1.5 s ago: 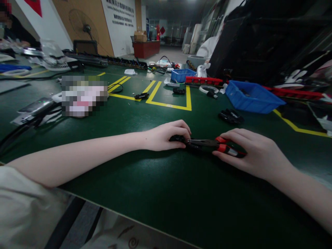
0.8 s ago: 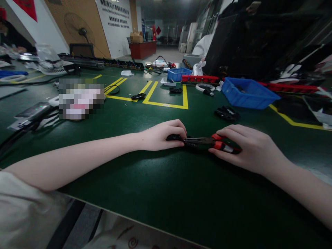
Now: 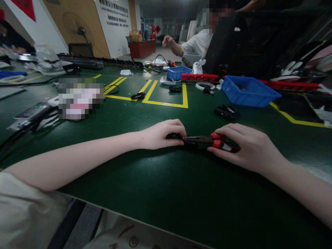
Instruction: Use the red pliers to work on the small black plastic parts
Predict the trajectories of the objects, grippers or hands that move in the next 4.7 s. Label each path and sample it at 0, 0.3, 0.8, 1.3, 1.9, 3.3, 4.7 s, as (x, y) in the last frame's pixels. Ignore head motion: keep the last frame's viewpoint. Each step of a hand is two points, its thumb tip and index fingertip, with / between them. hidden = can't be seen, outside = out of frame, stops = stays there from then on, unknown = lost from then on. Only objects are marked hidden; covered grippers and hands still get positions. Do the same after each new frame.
left hand: (182, 143)/(184, 142) (182, 143)/(184, 142) (183, 143)/(183, 144) (182, 143)/(182, 144) (181, 146)/(182, 143) (182, 147)/(184, 144) (180, 151)/(182, 147)

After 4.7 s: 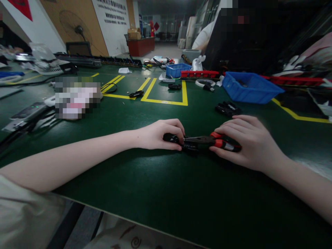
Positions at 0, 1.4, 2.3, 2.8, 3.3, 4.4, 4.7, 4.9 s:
red-handled needle-nose pliers: (212, 140) (214, 138) (221, 136) (221, 136) (220, 138) (216, 142) (214, 142) (213, 143)
small black plastic part: (181, 142) (186, 147) (189, 145) (189, 145) (189, 145) (182, 144) stops
left hand: (180, 150)/(181, 146) (183, 147)/(182, 145) (192, 137)/(192, 134) (194, 139)/(193, 135) (192, 142)/(192, 139) (181, 152)/(182, 144) stops
right hand: (212, 146)/(212, 137) (214, 141)/(215, 129) (217, 140)/(222, 123) (218, 139)/(221, 122) (217, 141)/(216, 130) (216, 144)/(216, 137) (215, 145)/(215, 138) (214, 145)/(214, 138)

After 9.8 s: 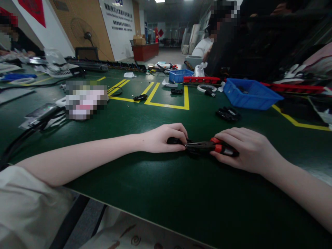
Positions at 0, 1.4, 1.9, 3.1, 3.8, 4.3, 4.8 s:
red-handled needle-nose pliers: (212, 147) (211, 148) (212, 146) (217, 134) (213, 145) stops
left hand: (184, 149)/(185, 150) (183, 153)/(192, 147) (181, 150)/(186, 146) (184, 148)/(184, 149) (185, 148)/(184, 148) (185, 151)/(184, 148) (184, 148)/(183, 145)
right hand: (212, 149)/(212, 142) (214, 150)/(213, 143) (214, 150)/(214, 140) (216, 140)/(219, 131) (213, 148)/(215, 132) (212, 150)/(212, 139) (211, 151)/(216, 145)

